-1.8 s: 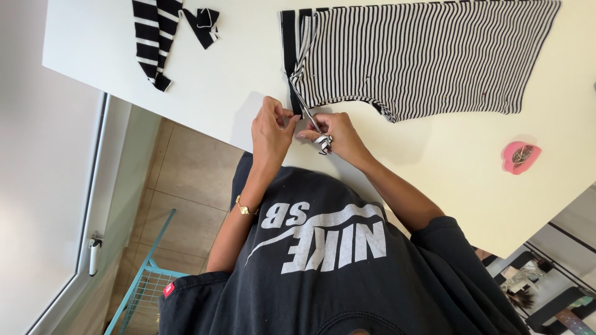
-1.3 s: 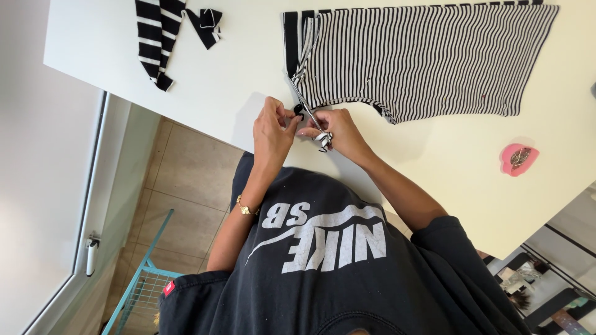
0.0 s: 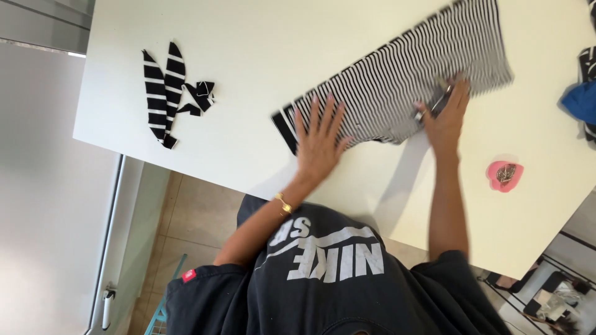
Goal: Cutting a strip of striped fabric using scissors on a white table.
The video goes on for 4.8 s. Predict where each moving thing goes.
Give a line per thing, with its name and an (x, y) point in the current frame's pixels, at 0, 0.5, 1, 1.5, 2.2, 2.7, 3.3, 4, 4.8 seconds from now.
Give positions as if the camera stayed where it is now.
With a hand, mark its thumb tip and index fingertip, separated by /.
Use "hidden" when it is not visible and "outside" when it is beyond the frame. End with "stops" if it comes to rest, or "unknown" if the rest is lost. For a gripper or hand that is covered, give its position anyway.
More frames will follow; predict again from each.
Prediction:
metal scissors: (434, 104) (469, 117) (351, 204) (328, 188) (328, 186) (327, 184) (330, 187) (330, 178) (334, 176)
pinned black-and-white striped fabric: (400, 86) (400, 92) (379, 112) (373, 110) stops
left hand: (355, 137)/(343, 102) (289, 141)/(292, 141) (324, 164)/(320, 164) (325, 161)/(322, 162) (325, 163)/(323, 162) (323, 162)/(321, 163) stops
right hand: (417, 101)/(463, 79) (454, 118)/(478, 98) (342, 228)/(343, 205) (321, 209)/(322, 201) (317, 206)/(322, 201) (318, 204)/(322, 198) (320, 207)/(325, 201) (320, 199)/(325, 194) (324, 194)/(330, 189)

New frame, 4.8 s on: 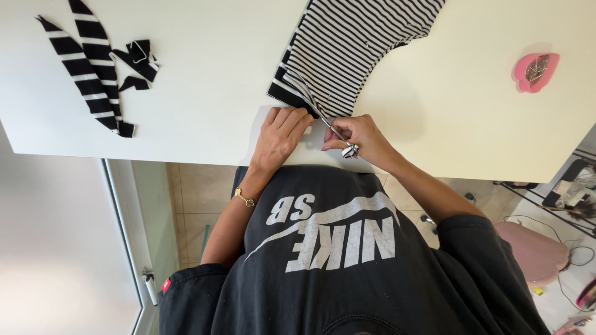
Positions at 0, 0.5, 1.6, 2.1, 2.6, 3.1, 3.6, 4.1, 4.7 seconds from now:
metal scissors: (330, 126) (329, 120) (322, 106) (320, 102) (319, 104) (348, 149) (335, 144) stops
left hand: (312, 118)/(308, 119) (311, 119)/(308, 119) (310, 121)/(306, 121) (311, 123)/(307, 122) (291, 105)/(290, 105) (252, 103)/(266, 107) (312, 119)/(309, 111) (309, 119)/(306, 111) (310, 117)/(309, 118)
right hand: (322, 150)/(328, 142) (322, 143)/(328, 135) (315, 130)/(321, 120) (313, 124)/(318, 115) (313, 129)/(318, 119) (346, 172)/(350, 167) (332, 168)/(336, 164) stops

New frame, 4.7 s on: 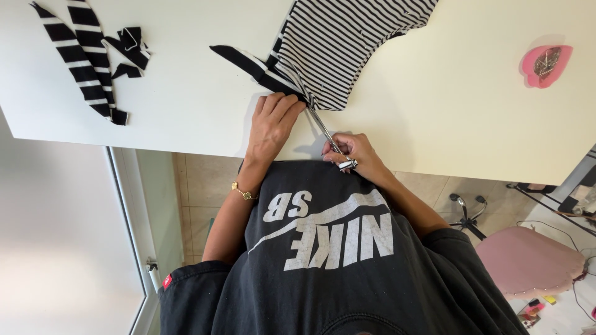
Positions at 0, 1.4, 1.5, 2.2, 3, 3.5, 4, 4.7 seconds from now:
metal scissors: (326, 133) (320, 122) (321, 121) (323, 116) (320, 104) (318, 98) (313, 92) (309, 90)
right hand: (323, 159)/(327, 153) (313, 147)/(319, 139) (313, 146)/(320, 140) (317, 141)/(324, 133) (317, 129)/(324, 121) (314, 123)/(321, 114) (310, 117)/(317, 108) (308, 117)/(314, 106)

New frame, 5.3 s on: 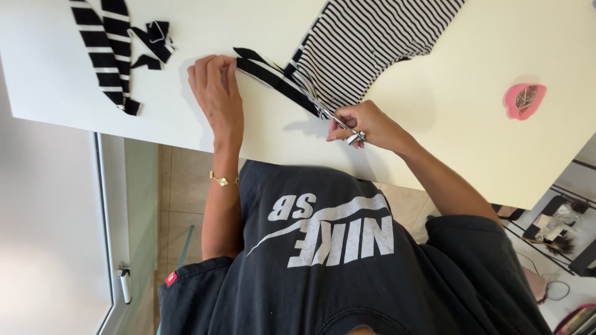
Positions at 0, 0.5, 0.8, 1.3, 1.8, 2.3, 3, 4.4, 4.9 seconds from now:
metal scissors: (333, 117) (336, 149) (330, 144) (329, 140) (329, 139) (328, 137) (326, 129) (327, 119) (327, 112)
left hand: (228, 64)/(234, 63) (310, 124)/(310, 117) (308, 120)/(305, 116) (314, 112)/(313, 113) (313, 112)/(311, 113) (313, 112)/(309, 113) (312, 113)/(309, 113) (313, 117)/(309, 117) (313, 118)/(311, 119)
right hand: (327, 140)/(336, 138) (332, 175)/(337, 168) (322, 166)/(327, 159) (321, 164)/(326, 156) (322, 161)/(328, 156) (320, 159)/(327, 154) (318, 153)/(324, 145) (319, 143)/(327, 135) (321, 137)/(328, 128)

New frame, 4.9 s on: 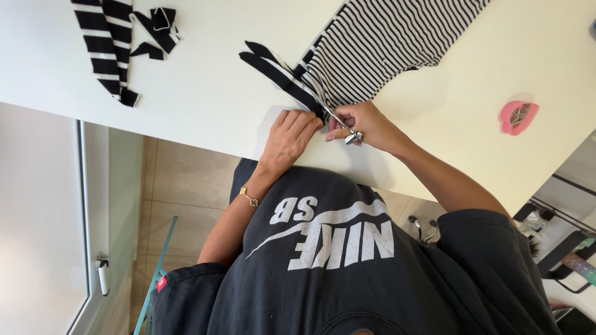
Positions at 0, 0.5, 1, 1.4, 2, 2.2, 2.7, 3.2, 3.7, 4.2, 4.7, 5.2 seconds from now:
metal scissors: (333, 115) (333, 110) (328, 104) (325, 100) (322, 96) (323, 97) (343, 131) (330, 127) (333, 124) (333, 115) (329, 107) (332, 102)
left hand: (321, 121)/(318, 122) (321, 122)/(317, 121) (321, 122)/(316, 123) (321, 123)/(317, 124) (320, 124)/(317, 125) (317, 120)/(315, 122) (297, 83)/(286, 64) (275, 80)/(278, 73) (277, 89)/(282, 78) (289, 75)/(287, 74) (296, 87)/(298, 90) (298, 91)/(301, 91)
right hand: (326, 140)/(333, 132) (327, 134)/(333, 125) (323, 130)/(330, 120) (321, 128)/(327, 117) (316, 122)/(325, 113) (317, 125)/(325, 115) (330, 154)/(340, 150) (314, 147)/(327, 145) (321, 143)/(329, 142) (323, 132)/(328, 135) (322, 130)/(329, 124) (325, 129)/(333, 121)

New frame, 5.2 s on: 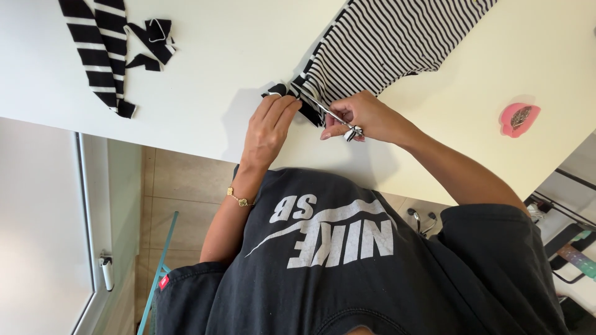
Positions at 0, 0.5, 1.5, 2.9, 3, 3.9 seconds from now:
metal scissors: (330, 113) (332, 115) (328, 127) (324, 115) (323, 115) (325, 141)
left hand: (295, 103)/(299, 103) (296, 104)/(296, 104) (282, 91)/(280, 89) (285, 86)/(285, 84) (283, 84)/(283, 85) (281, 90)/(277, 89)
right hand: (323, 140)/(331, 132) (329, 141)/(337, 134) (319, 149)/(327, 145) (318, 140)/(324, 133) (318, 141)/(324, 133) (313, 169)/(327, 156)

